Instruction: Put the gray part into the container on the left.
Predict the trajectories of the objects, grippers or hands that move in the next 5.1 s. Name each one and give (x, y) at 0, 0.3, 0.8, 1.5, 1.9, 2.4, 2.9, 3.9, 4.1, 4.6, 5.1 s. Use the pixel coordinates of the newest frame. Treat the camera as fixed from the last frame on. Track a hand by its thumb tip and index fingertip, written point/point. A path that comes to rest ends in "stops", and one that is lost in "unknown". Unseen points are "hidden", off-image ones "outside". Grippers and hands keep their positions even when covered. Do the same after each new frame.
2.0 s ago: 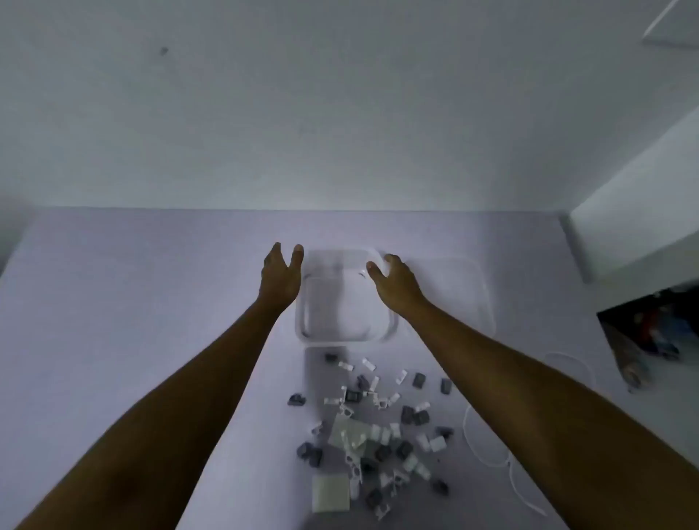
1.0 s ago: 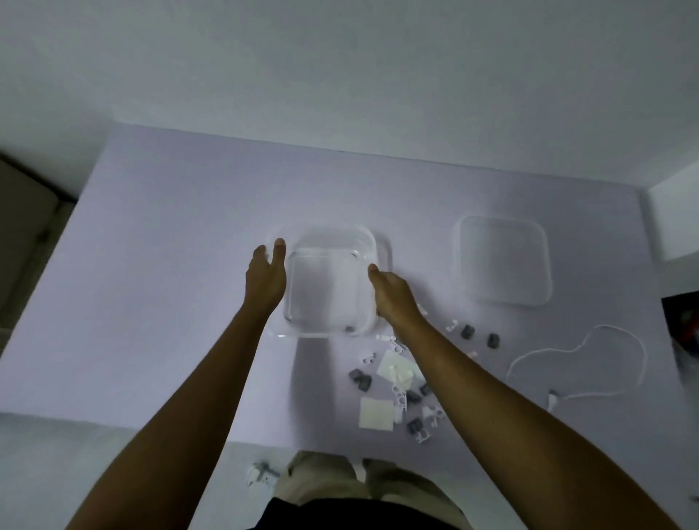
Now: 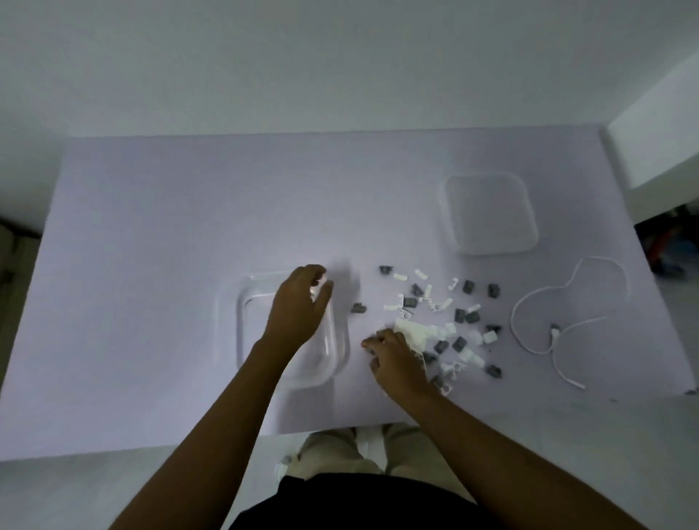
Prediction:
handful of gray plastic clips: hidden hidden hidden hidden hidden hidden hidden hidden hidden (465, 299) (469, 313)
handful of gray plastic clips: hidden hidden hidden (443, 329) (485, 317) (423, 288) (457, 279) (496, 290) (494, 290) (506, 314) (509, 326)
left hand: (327, 280)/(321, 268) (373, 304)/(373, 287) (367, 301)/(366, 300) (420, 300)/(411, 293) (426, 295)/(417, 295) (391, 270)/(376, 263) (389, 264)/(375, 265) (484, 283)/(465, 276) (481, 285)/(468, 283) (464, 302)/(466, 304) (464, 316)/(452, 316)
right hand: (378, 360)/(365, 344) (383, 357)/(374, 349) (394, 355)/(388, 348) (435, 329)/(436, 323) (480, 299)/(479, 305) (420, 291)/(426, 282) (459, 274)/(464, 281) (493, 292)/(503, 286) (490, 290)/(499, 290) (500, 315)/(511, 318) (509, 299)/(518, 318)

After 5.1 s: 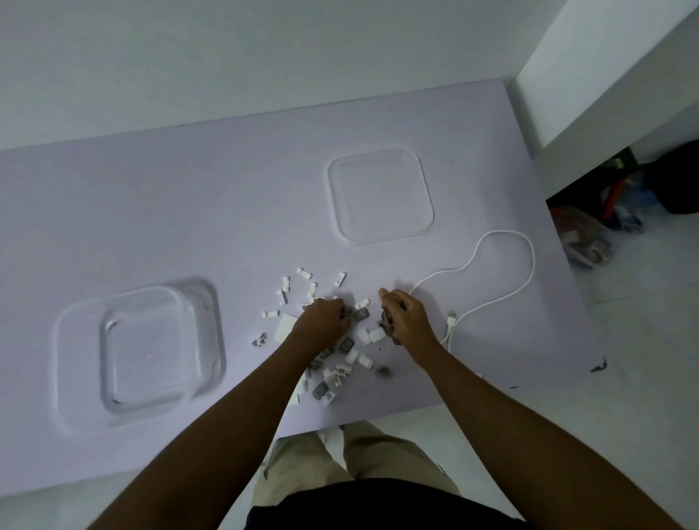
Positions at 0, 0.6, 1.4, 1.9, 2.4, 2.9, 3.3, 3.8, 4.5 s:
handful of gray plastic clips: (344, 313) (321, 313) (159, 360) (145, 371) (133, 380) stops
handful of gray plastic clips: (388, 321) (362, 316) (234, 330) (149, 353) (136, 379) (124, 392) (134, 387) (140, 389) (140, 389)
left hand: (345, 314)/(336, 315) (327, 317)/(321, 324) (132, 370)/(131, 382) (118, 395)/(115, 397) (21, 370)/(48, 369) (40, 369)/(60, 373) (55, 364)/(90, 370) (63, 363)/(98, 371) (259, 361)/(266, 346)
right hand: (383, 293)/(393, 313) (367, 316)/(367, 307) (213, 307)/(217, 324) (137, 333)/(139, 348) (114, 367)/(121, 377) (114, 380)/(107, 391) (137, 383)/(134, 379) (157, 379)/(153, 362) (323, 373)/(316, 362)

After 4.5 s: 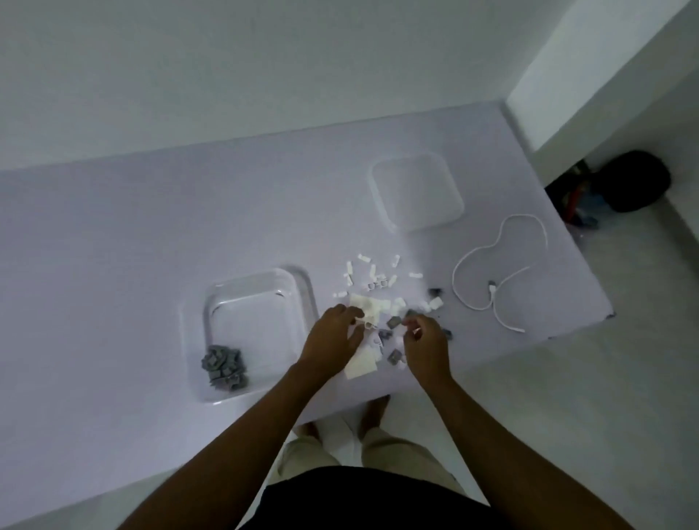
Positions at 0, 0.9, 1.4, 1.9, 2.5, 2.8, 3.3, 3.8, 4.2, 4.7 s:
handful of gray plastic clips: hidden hidden hidden (383, 316) (396, 313) (386, 319) (370, 328) (352, 339) (237, 356) (220, 352)
handful of gray plastic clips: hidden (445, 334) (407, 317) (434, 310) (448, 293) (442, 296) (432, 301) (414, 318) (303, 321) (271, 354)
left hand: (361, 323)/(361, 312) (383, 316)/(395, 314) (413, 314)/(399, 307) (401, 309)/(392, 324) (401, 299)/(412, 307) (400, 304)/(395, 323) (404, 350)/(395, 347) (369, 333)/(361, 332) (231, 358)/(224, 356) (218, 366)/(215, 353)
right hand: (410, 333)/(403, 324) (457, 322)/(450, 322) (416, 319)/(418, 306) (442, 295)/(437, 298) (438, 289)/(451, 295) (433, 288)/(445, 290) (429, 293)/(432, 308) (411, 299)/(396, 303) (282, 303)/(274, 317) (244, 337)/(239, 346)

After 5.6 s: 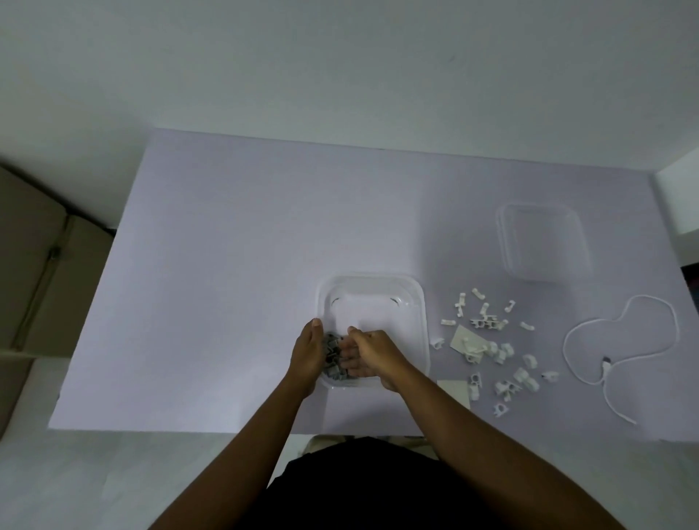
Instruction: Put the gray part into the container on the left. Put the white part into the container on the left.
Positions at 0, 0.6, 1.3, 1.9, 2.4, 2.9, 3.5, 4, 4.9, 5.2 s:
handful of white plastic clips: hidden hidden hidden hidden hidden hidden hidden hidden (517, 310) (544, 321)
handful of white plastic clips: hidden hidden (504, 354) (507, 348) (518, 343) (555, 345) (523, 336) (499, 329) (519, 335) (527, 337)
left hand: (318, 319)/(334, 331) (454, 327)/(450, 316) (457, 344)/(454, 331) (488, 351)/(463, 351) (480, 348)/(474, 358) (506, 350)/(492, 332) (510, 343)/(500, 339) (485, 317)/(471, 320) (503, 315)/(500, 319) (523, 313)/(535, 317)
right hand: (351, 330)/(341, 347) (482, 341)/(476, 344) (504, 366)/(502, 341) (513, 355)/(516, 351) (513, 348)/(517, 343) (555, 338)/(547, 333) (543, 339)/(545, 349) (497, 333)/(493, 324) (559, 328)/(564, 342) (526, 340)/(527, 332)

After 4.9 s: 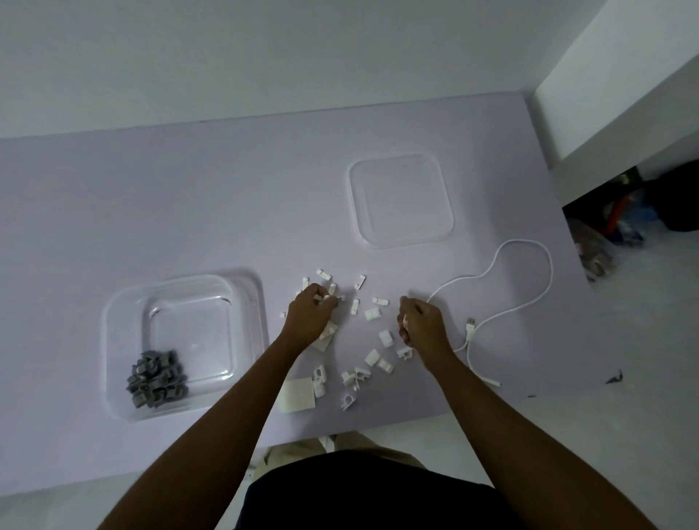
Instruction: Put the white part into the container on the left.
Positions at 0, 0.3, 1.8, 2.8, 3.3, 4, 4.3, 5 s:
handful of white plastic clips: (327, 295) (324, 311) (322, 353) (243, 352) (231, 369) (199, 376) stops
handful of white plastic clips: (365, 313) (373, 314) (349, 371) (318, 388) (319, 356) (202, 344) (197, 375) (220, 363)
left hand: (332, 298)/(329, 304) (331, 298)/(338, 302) (323, 345)/(314, 363) (241, 340)/(241, 359) (229, 364)/(228, 364) (134, 338)/(122, 320) (107, 342)/(114, 341) (149, 318)/(144, 300)
right hand: (400, 300)/(402, 316) (371, 319)/(374, 308) (341, 378)/(345, 362) (316, 402)/(314, 380) (303, 342)/(305, 341) (170, 361)/(184, 348) (186, 388)/(197, 368) (228, 347)/(222, 342)

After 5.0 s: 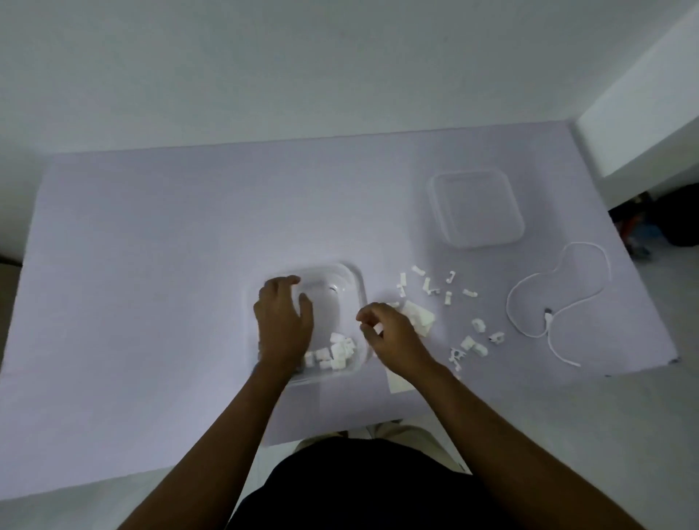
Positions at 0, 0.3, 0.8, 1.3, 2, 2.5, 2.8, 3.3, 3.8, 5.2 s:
handful of white plastic clips: hidden hidden hidden hidden hidden (478, 342) (480, 335) (452, 303) (405, 289) (338, 348)
handful of white plastic clips: hidden hidden (455, 382) (505, 374) (482, 355) (537, 357) (522, 350) (498, 337) (475, 324) (353, 335)
left hand: (311, 297)/(305, 282) (402, 349)/(411, 335) (401, 348)/(399, 343) (466, 352)/(451, 345) (464, 336)/(460, 344) (493, 352)/(472, 331) (484, 334)/(472, 324) (454, 306)/(446, 311) (407, 286)/(398, 299) (278, 330)/(266, 310)
right hand: (372, 325)/(367, 320) (460, 354)/(462, 347) (446, 384)/(460, 377) (507, 381)/(509, 371) (478, 359)/(480, 350) (538, 357)/(525, 341) (523, 330)/(527, 346) (491, 335)/(498, 334) (476, 326)/(487, 306) (332, 314)/(337, 330)

